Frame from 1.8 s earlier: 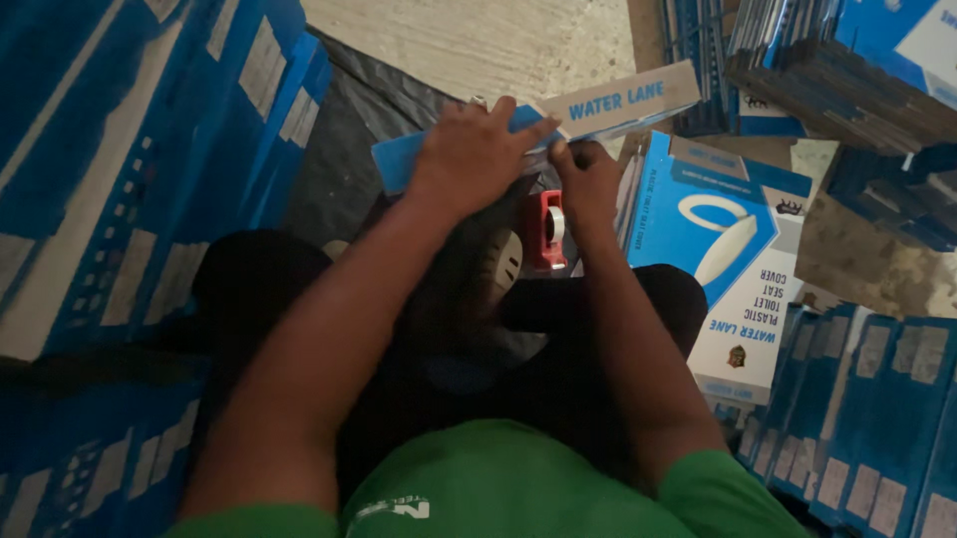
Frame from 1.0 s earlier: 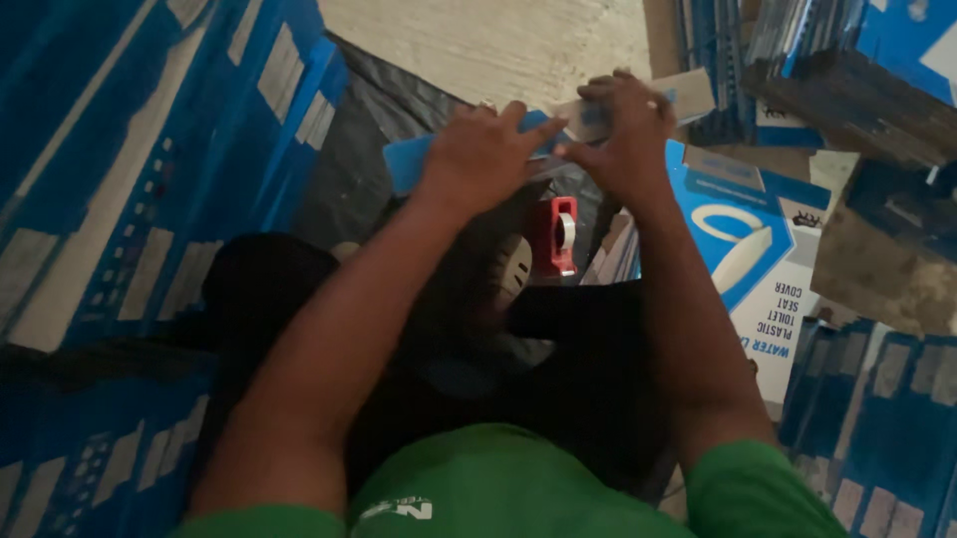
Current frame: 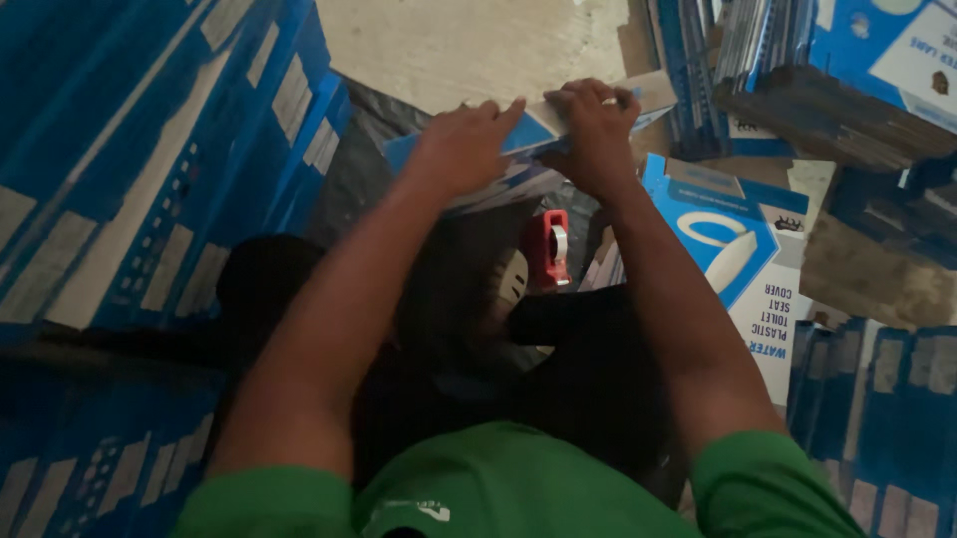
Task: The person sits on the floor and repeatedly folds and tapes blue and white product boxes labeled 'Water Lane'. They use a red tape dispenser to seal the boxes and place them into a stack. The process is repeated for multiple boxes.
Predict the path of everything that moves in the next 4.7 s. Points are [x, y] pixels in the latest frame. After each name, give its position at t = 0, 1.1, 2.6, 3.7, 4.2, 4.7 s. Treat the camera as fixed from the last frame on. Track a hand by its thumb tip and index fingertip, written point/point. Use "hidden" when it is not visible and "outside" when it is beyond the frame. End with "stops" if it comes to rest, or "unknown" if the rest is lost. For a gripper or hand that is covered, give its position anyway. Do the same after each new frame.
blue and white Water Lane box: [529, 146] [527, 135] [496, 166] [481, 157] [529, 113] [505, 113]
red tape dispenser: [552, 250] [552, 250] [572, 251] [572, 245] [527, 237] [527, 237]
left hand: [505, 162]/[518, 95] [447, 184]/[430, 149] [435, 205]/[436, 170] [427, 185]/[421, 161] [460, 183]/[445, 144] [445, 176]/[433, 148]
right hand: [542, 162]/[550, 95] [595, 286]/[606, 279] [594, 274]/[592, 278] [578, 286]/[578, 290] [605, 197]/[601, 193] [480, 162]/[476, 168]

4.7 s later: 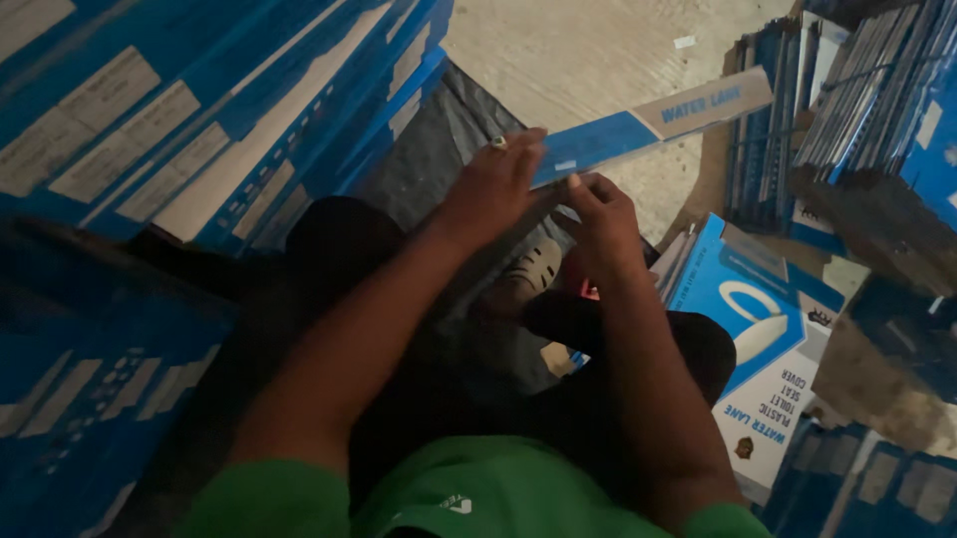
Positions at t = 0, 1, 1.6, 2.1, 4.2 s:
left hand: [538, 181]/[538, 151] [538, 197]/[559, 155] [537, 203]/[557, 163] [539, 201]/[544, 145] unknown
right hand: [576, 178]/[568, 182] [555, 180]/[564, 183] [557, 203]/[618, 175] [556, 178]/[615, 134] [528, 263]/[534, 258]

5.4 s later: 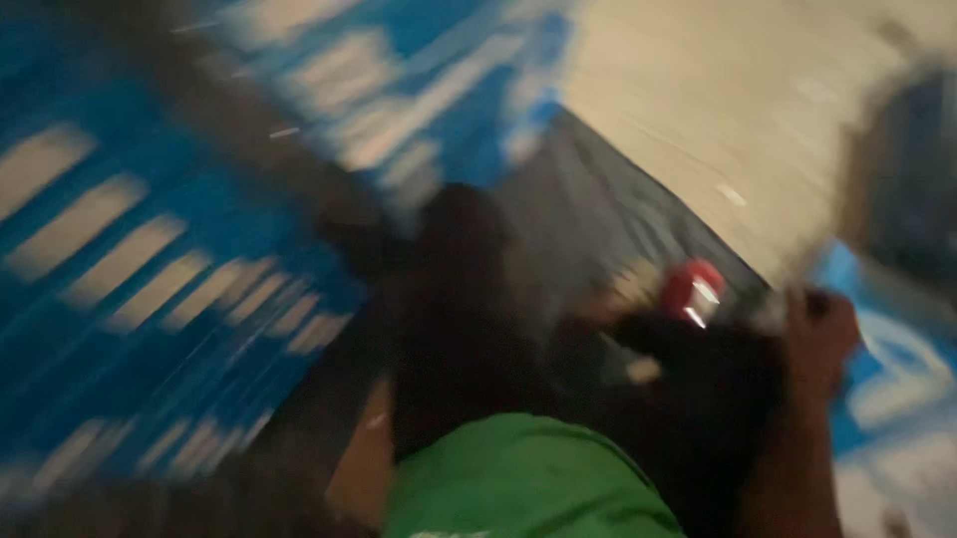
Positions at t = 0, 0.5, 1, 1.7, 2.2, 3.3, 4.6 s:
blue and white Water Lane box: [890, 381] [890, 381] [913, 438] outside [725, 156] [682, 200] [677, 213]
left hand: [296, 275]/[293, 268] [489, 248]/[478, 242] [491, 237]/[475, 237] [500, 229]/[485, 225] [592, 160]/[541, 76] [481, 134]/[520, 151] [569, 178]/[537, 136]
right hand: [791, 303]/[805, 306] [783, 509]/outside [784, 501]/[772, 512] outside outside/[940, 249] [901, 235]/[877, 220] [812, 249]/[847, 212]

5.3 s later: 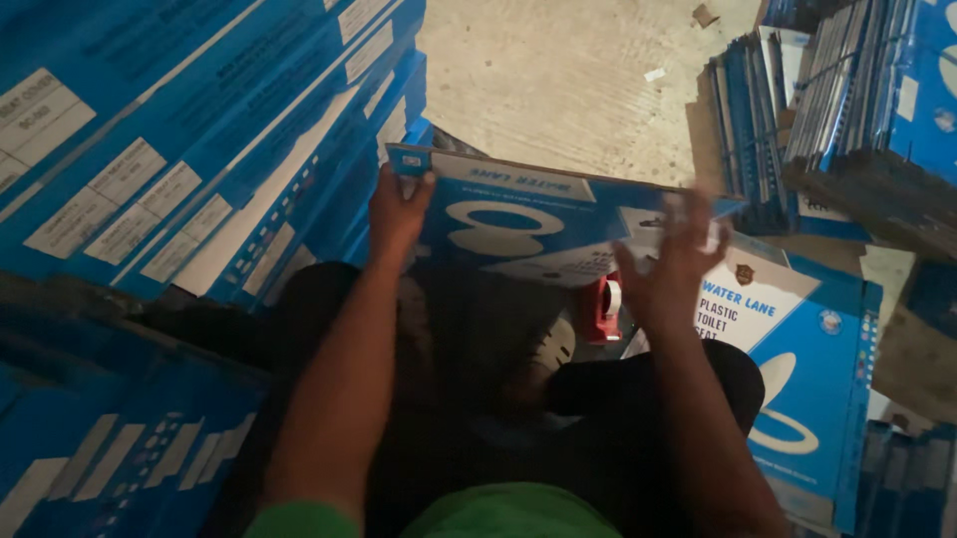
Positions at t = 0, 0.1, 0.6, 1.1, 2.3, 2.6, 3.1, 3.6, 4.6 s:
blue and white Water Lane box: [546, 224] [545, 224] [541, 225] [534, 228] [548, 220] [560, 237] [549, 246] [538, 239] [545, 224]
left hand: [432, 176]/[407, 162] [432, 175]/[406, 161] [433, 175]/[404, 167] [441, 185]/[403, 168] [451, 240]/[452, 214] [438, 243]/[435, 207] [429, 242]/[425, 205] [422, 232]/[418, 208] [432, 205]/[411, 163]
right hand: [618, 242]/[679, 198] [589, 243]/[624, 184] [577, 245]/[586, 189] [572, 214]/[586, 199] [539, 219]/[544, 195] [682, 249]/[727, 195] [655, 260]/[673, 237] [633, 286]/[634, 259] [629, 273]/[652, 241]

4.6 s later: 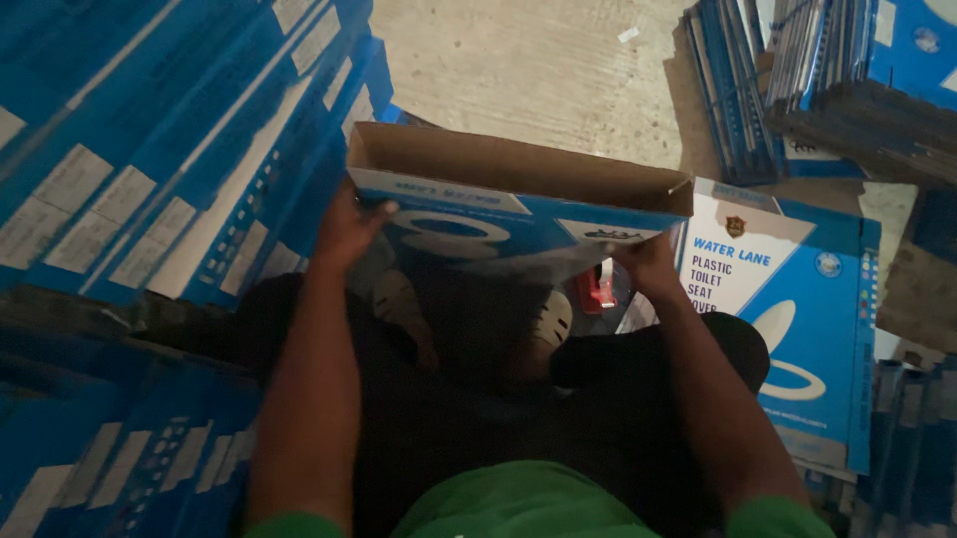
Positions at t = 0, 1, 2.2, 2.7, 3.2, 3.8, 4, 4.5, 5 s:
blue and white Water Lane box: [516, 212] [510, 217] [512, 223] [513, 228] [513, 229] [498, 226] [495, 225] [487, 222] [490, 214]
left hand: [395, 209]/[369, 168] [387, 186]/[363, 167] [458, 217]/[464, 185] [463, 196]/[462, 191] [477, 235]/[496, 170] [564, 251]/[565, 179] [566, 245]/[557, 184] [559, 241]/[557, 192] [549, 225]/[574, 169]
right hand: [609, 250]/[628, 215] [642, 210]/[658, 197] [551, 218]/[549, 201] [561, 205]/[565, 175] [570, 236]/[576, 198] [646, 208]/[649, 165] [622, 218]/[626, 170] [600, 244]/[602, 189] [604, 219]/[599, 170]

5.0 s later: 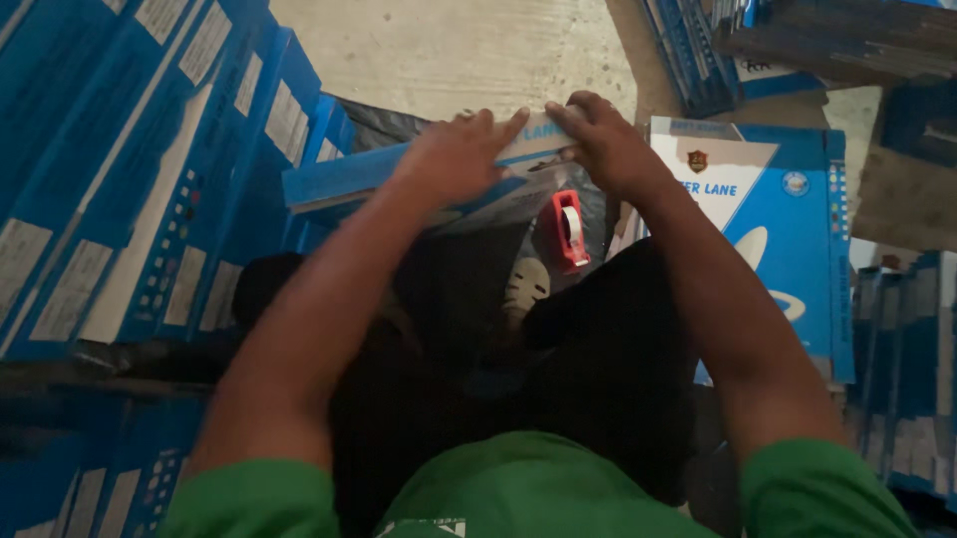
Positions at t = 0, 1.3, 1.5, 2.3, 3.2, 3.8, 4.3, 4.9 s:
blue and white Water Lane box: [446, 176] [503, 144] [504, 144] [500, 148] [495, 143] [484, 155] [463, 147] [450, 167]
red tape dispenser: [567, 230] [566, 243] [572, 241] [580, 238] [579, 241] [579, 245] [568, 229] [568, 229]
left hand: [508, 175]/[522, 110] [511, 146]/[529, 101] [512, 147]/[528, 102] [514, 144]/[531, 100] [503, 137]/[519, 102] [491, 147]/[499, 117] [500, 138]/[518, 93] [507, 162]/[522, 121]
right hand: [565, 157]/[549, 106] [574, 276]/[594, 253] [577, 271]/[601, 261] [592, 258]/[594, 262] [597, 283]/[594, 285] [586, 293]/[584, 301] [667, 248]/[653, 239] [603, 118]/[594, 124]

